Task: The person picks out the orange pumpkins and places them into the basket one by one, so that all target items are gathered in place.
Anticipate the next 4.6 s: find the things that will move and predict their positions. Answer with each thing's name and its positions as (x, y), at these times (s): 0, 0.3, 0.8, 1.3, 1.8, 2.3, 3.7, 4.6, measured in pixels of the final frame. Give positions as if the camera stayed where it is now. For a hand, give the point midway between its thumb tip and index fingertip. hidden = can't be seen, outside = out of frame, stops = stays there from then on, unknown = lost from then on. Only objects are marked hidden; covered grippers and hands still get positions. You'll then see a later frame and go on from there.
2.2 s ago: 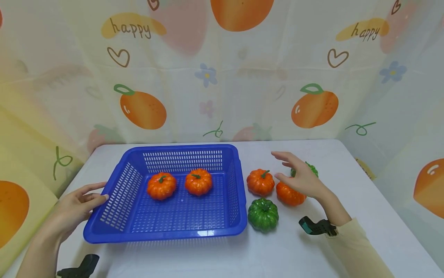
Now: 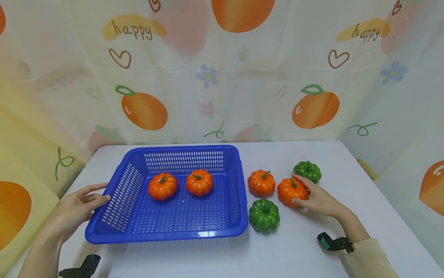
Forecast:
orange pumpkin: (293, 192) (292, 192) (293, 193) (293, 190) (291, 185) (286, 178) (252, 161) (228, 163)
right hand: (287, 187) (287, 187) (287, 187) (287, 185) (285, 180) (280, 174) (246, 157) (220, 159)

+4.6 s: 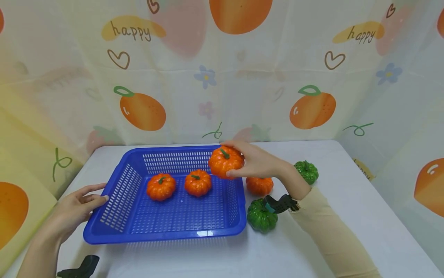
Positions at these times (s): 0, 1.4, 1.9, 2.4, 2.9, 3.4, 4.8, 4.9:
orange pumpkin: (226, 162) (182, 175) (172, 183) (163, 190) (159, 195) (153, 202) (151, 216) (151, 216)
right hand: (218, 159) (176, 172) (166, 181) (157, 188) (153, 194) (147, 200) (144, 213) (144, 213)

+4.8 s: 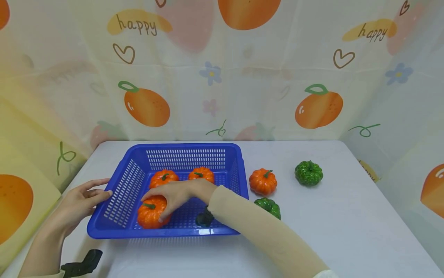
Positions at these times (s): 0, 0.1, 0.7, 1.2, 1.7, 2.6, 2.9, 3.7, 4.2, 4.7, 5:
right hand: (147, 209) (147, 209) (147, 209) (147, 208) (148, 203) (165, 188) (171, 183) (206, 167) (236, 156) (254, 156) (258, 161)

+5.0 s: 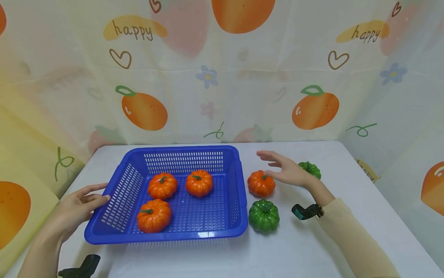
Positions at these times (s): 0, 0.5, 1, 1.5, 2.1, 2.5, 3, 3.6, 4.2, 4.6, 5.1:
orange pumpkin: (261, 184) (261, 184) (261, 184) (260, 184) (260, 184) (261, 178) (261, 174) (260, 162) (249, 155) (236, 159) (222, 164)
right hand: (256, 163) (259, 172) (259, 176) (258, 178) (258, 179) (259, 174) (259, 169) (258, 159) (248, 152) (235, 155) (222, 160)

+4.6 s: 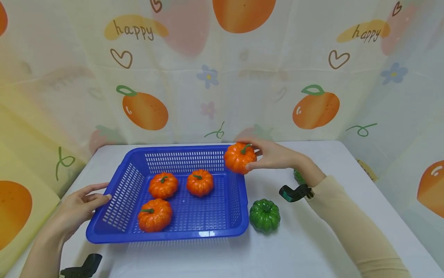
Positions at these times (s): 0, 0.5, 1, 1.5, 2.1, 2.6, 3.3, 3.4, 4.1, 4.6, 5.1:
orange pumpkin: (240, 158) (227, 163) (217, 170) (204, 178) (196, 191) (193, 201) (195, 210) stops
right hand: (236, 155) (223, 159) (212, 167) (199, 174) (190, 189) (186, 199) (187, 207) stops

